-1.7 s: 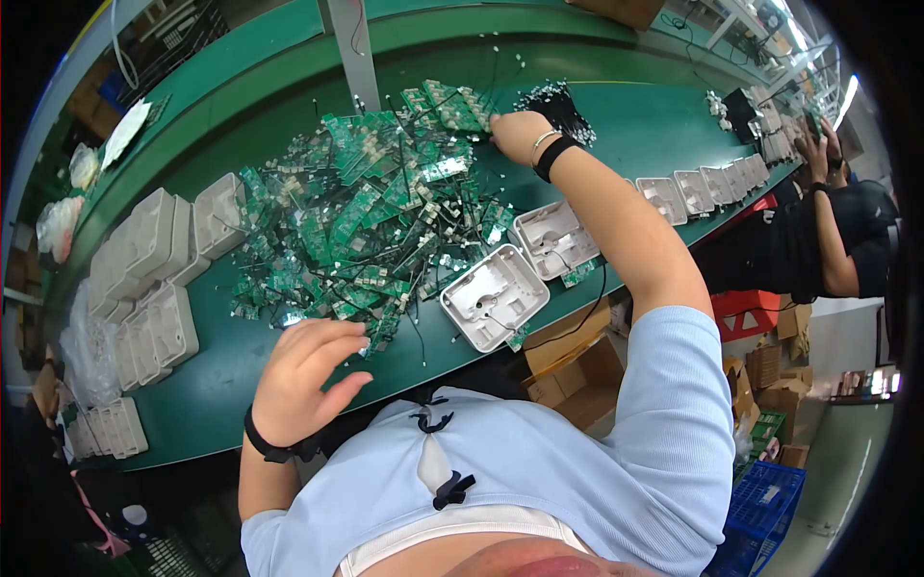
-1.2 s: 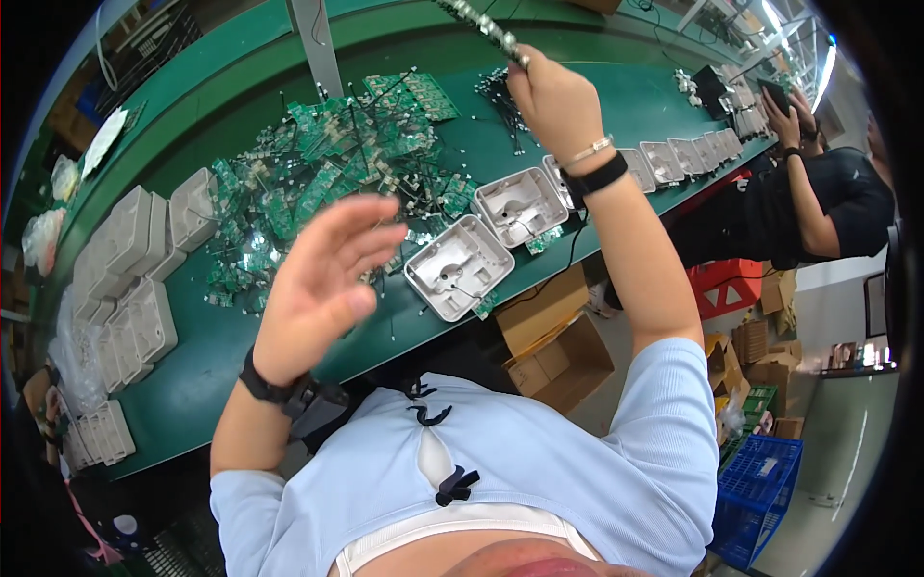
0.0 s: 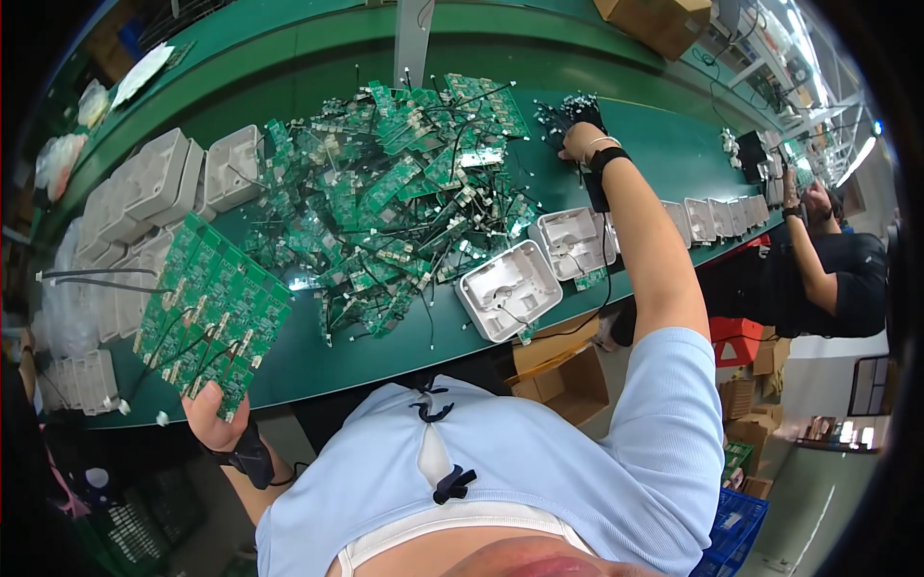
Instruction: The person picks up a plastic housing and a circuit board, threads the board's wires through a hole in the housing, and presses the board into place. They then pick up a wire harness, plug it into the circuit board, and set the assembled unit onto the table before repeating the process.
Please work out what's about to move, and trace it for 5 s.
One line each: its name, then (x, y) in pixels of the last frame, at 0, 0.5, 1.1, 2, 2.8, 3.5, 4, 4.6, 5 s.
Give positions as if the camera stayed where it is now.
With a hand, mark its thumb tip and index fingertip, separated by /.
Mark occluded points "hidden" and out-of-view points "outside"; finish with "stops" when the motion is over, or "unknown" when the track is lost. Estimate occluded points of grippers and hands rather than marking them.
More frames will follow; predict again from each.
large green circuit board panel: (214, 310) (194, 322) (230, 343) (228, 373) stops
bunch of black wires with white plugs: (575, 133) (595, 133) (661, 156) (245, 392) (225, 444) (239, 446) (259, 447) (260, 433) (257, 424)
left hand: (205, 395)/(186, 334) (187, 394)/(176, 337) (197, 389)/(211, 351) (231, 416)/(239, 395) (204, 434)/(217, 424) (223, 430)/(234, 426) (251, 431)/(251, 425) (255, 422)/(255, 415) (252, 420)/(253, 413)
right hand: (560, 149)/(569, 148) (600, 108)/(592, 112) (656, 140)/(641, 131) (259, 401)/(256, 397) (236, 424)/(211, 423) (244, 421)/(222, 420) (199, 348)/(196, 341) (206, 341)/(201, 338) (209, 335)/(204, 327)

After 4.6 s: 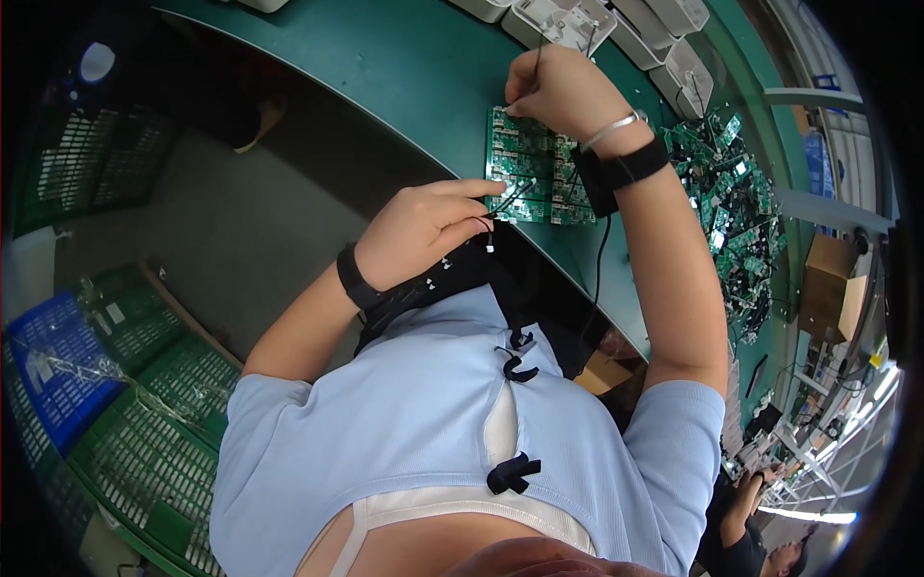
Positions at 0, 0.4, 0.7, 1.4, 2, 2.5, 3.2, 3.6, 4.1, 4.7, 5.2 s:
bunch of black wires with white plugs: (465, 238) (471, 227) (458, 219) (356, 181) (466, 221) (467, 216) (454, 235) (422, 241) (459, 224) (451, 220) (449, 264)
left hand: (480, 226)/(483, 219) (476, 219)/(478, 214) (475, 210)/(482, 204) (343, 159)/(363, 148) (473, 215)/(481, 209) (476, 215)/(483, 210) (467, 226)/(474, 224) (436, 236)/(444, 246) (470, 221)/(480, 219) (468, 211)/(474, 216) (469, 251)/(473, 264)
right hand: (516, 104)/(514, 95) (517, 102)/(520, 91) (541, 161)/(535, 144) (517, 124)/(518, 115) (521, 131)/(514, 122) (509, 110)/(512, 107) (533, 181)/(526, 173) (531, 144)/(534, 135) (517, 151)/(516, 144) (534, 169)/(541, 157) (537, 237)/(524, 218)

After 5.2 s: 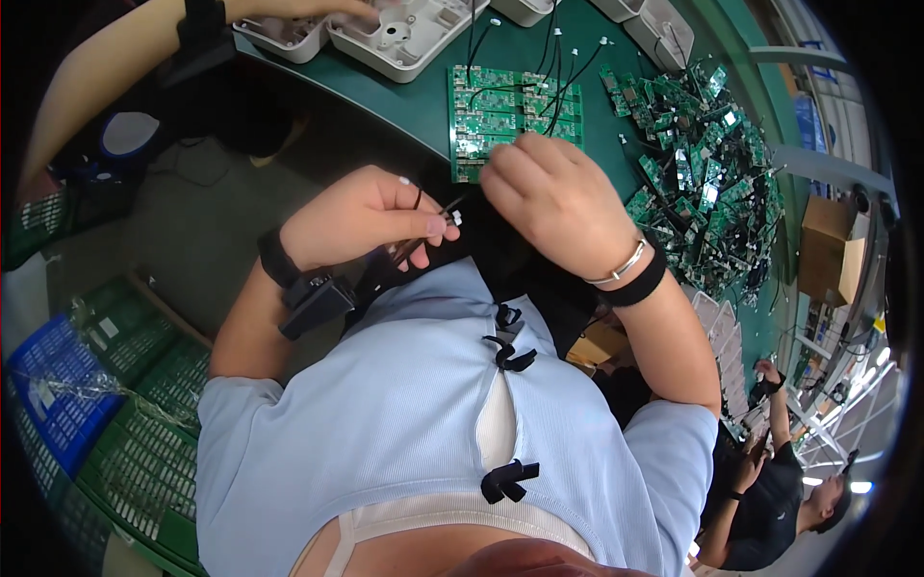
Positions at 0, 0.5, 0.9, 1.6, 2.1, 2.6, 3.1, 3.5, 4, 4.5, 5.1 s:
large green circuit board panel: (515, 118) (515, 118) (515, 118) (515, 118) (515, 118) (515, 118) (515, 118) (515, 118) (515, 118) (515, 118) (557, 147)
bunch of black wires with white plugs: (422, 235) (398, 215) (434, 204) (434, 199) (451, 179) (453, 186) (379, 195) (429, 198) (450, 183) (432, 176) (412, 159)
left hand: (441, 219)/(448, 233) (411, 202)/(434, 210) (437, 196)/(442, 191) (436, 199)/(434, 198) (447, 186)/(452, 177) (441, 190)/(447, 177) (401, 192)/(387, 186) (451, 202)/(448, 172) (474, 175)/(473, 145) (450, 174)/(461, 136) (428, 167)/(443, 146)
right hand: (513, 199)/(498, 179) (548, 131)/(538, 114) (486, 140)/(482, 135) (483, 129)/(481, 123) (519, 141)/(519, 122) (489, 211)/(484, 190) (541, 177)/(537, 162) (511, 159)/(499, 152) (500, 138)/(497, 139) (490, 168)/(495, 159) (578, 150)/(558, 166)

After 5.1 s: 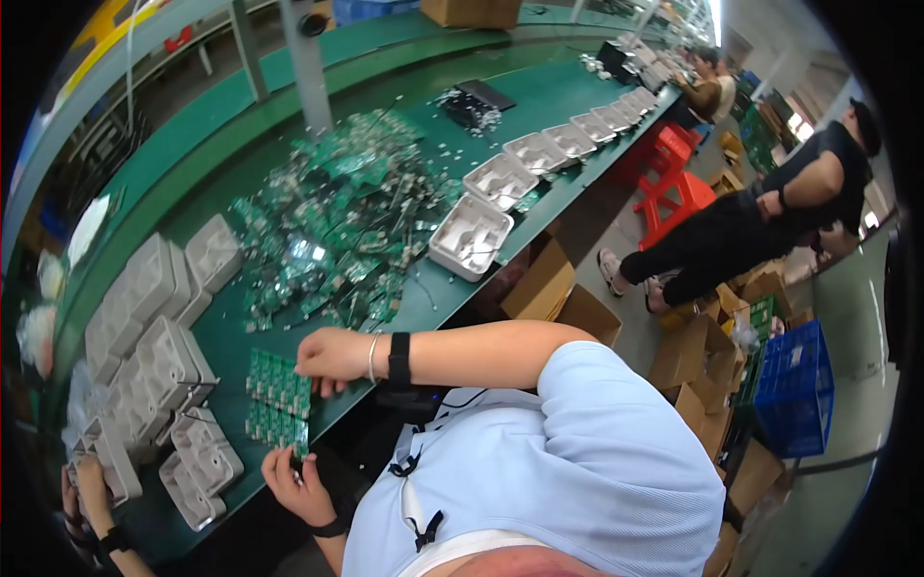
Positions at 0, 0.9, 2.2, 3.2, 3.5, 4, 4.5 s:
large green circuit board panel: (279, 401) (549, 102) (512, 86) stops
bunch of black wires with white plugs: (296, 469) (298, 406) (478, 251) (487, 99) hidden hidden hidden
white plastic housing: hidden hidden (213, 438) (213, 438) (213, 438) (268, 374) (310, 381)
left hand: (306, 459)/(291, 448) (285, 397)/(293, 388) (463, 255)/(462, 239) (309, 454)/(278, 448) (278, 441)/(249, 441) (318, 388)/(299, 384) (360, 413)/(344, 408)
right hand: (292, 369)/(308, 379) (586, 117)/(578, 119) (497, 266)/(479, 260) (484, 94)/(487, 98) (584, 127)/(563, 115) (400, 279)/(372, 256) (388, 204)/(377, 206)

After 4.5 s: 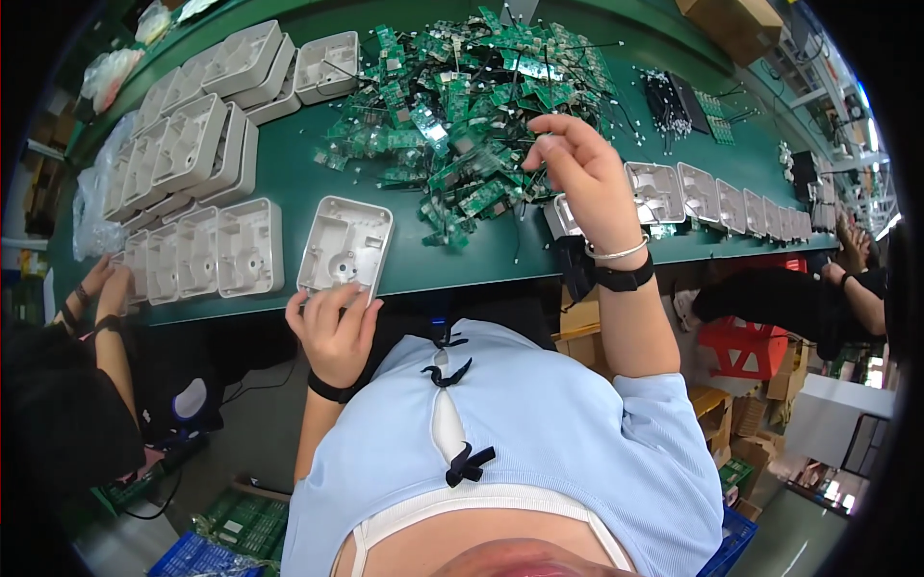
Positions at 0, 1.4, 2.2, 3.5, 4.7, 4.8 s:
white plastic housing: (345, 252) (332, 211) (342, 213) (335, 246) (329, 233) (329, 230)
small green circuit board with black wire: hidden (424, 170) (415, 163) (375, 167) (389, 283) (390, 287)
left hand: (374, 306)/(362, 293) (378, 270)/(276, 213) (388, 273)/(285, 222) (358, 296)/(261, 241) (372, 293)/(283, 228) (371, 291)/(286, 223)
right hand: (545, 136)/(531, 129) (373, 235)/(368, 226) (382, 252)/(379, 248) (376, 220)/(377, 204) (384, 306)/(386, 275) (386, 309)/(389, 279)

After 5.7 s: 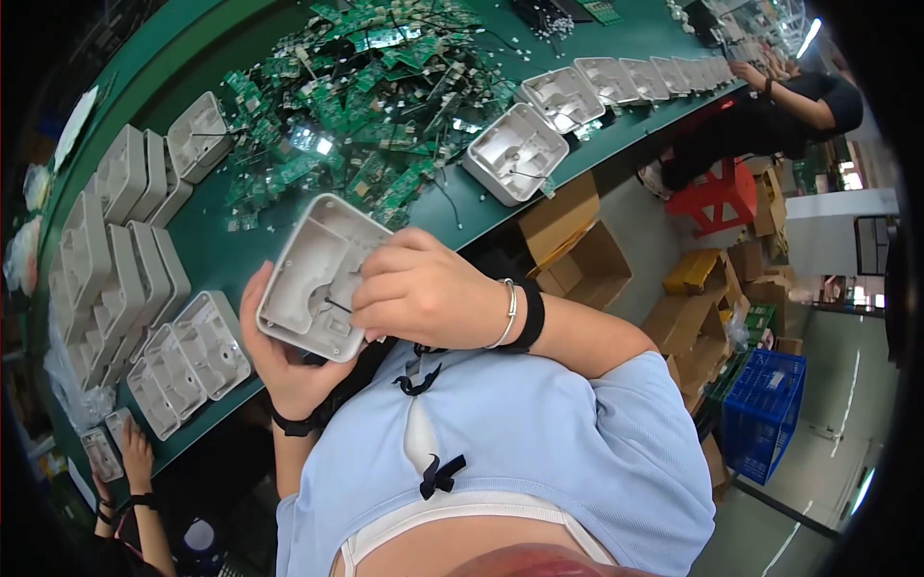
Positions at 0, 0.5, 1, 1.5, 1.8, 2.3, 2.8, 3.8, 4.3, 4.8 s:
white plastic housing: (323, 278) (473, 235) (478, 211) (491, 208) (528, 192) (565, 157) (552, 146) (545, 154) stops
small green circuit board with black wire: (378, 335) (477, 290) (482, 258) (486, 259) (510, 244) (550, 205) (550, 188) (551, 185) (565, 193) (559, 194)
white plastic housing with wired board: (515, 153) (515, 153) (515, 153) (501, 156) (525, 149) (559, 124) (565, 114) (584, 111) stops
white plastic housing with wired board: (563, 100) (563, 100) (563, 100) (568, 99) (587, 99) (615, 90) (616, 83) (623, 86) stops
white plastic housing with wired board: (606, 81) (606, 81) (606, 81) (616, 81) (631, 80) (654, 78) stops
left hand: (365, 341)/(264, 267) (443, 307)/(397, 222) (443, 289)/(411, 230) (445, 294)/(418, 238) (477, 276)/(448, 222) (515, 230)/(489, 180) (511, 216)/(494, 164) (442, 248)/(443, 221) (457, 196)/(458, 164) (454, 168)/(456, 142)
right hand: (377, 336)/(367, 322) (471, 292)/(472, 283) (539, 175)/(547, 153) (547, 138)/(551, 133) (568, 132)/(573, 130) (595, 114)/(600, 114) (597, 106)/(600, 104) (537, 197)/(531, 185) (556, 203)/(551, 196) (553, 204)/(546, 198)

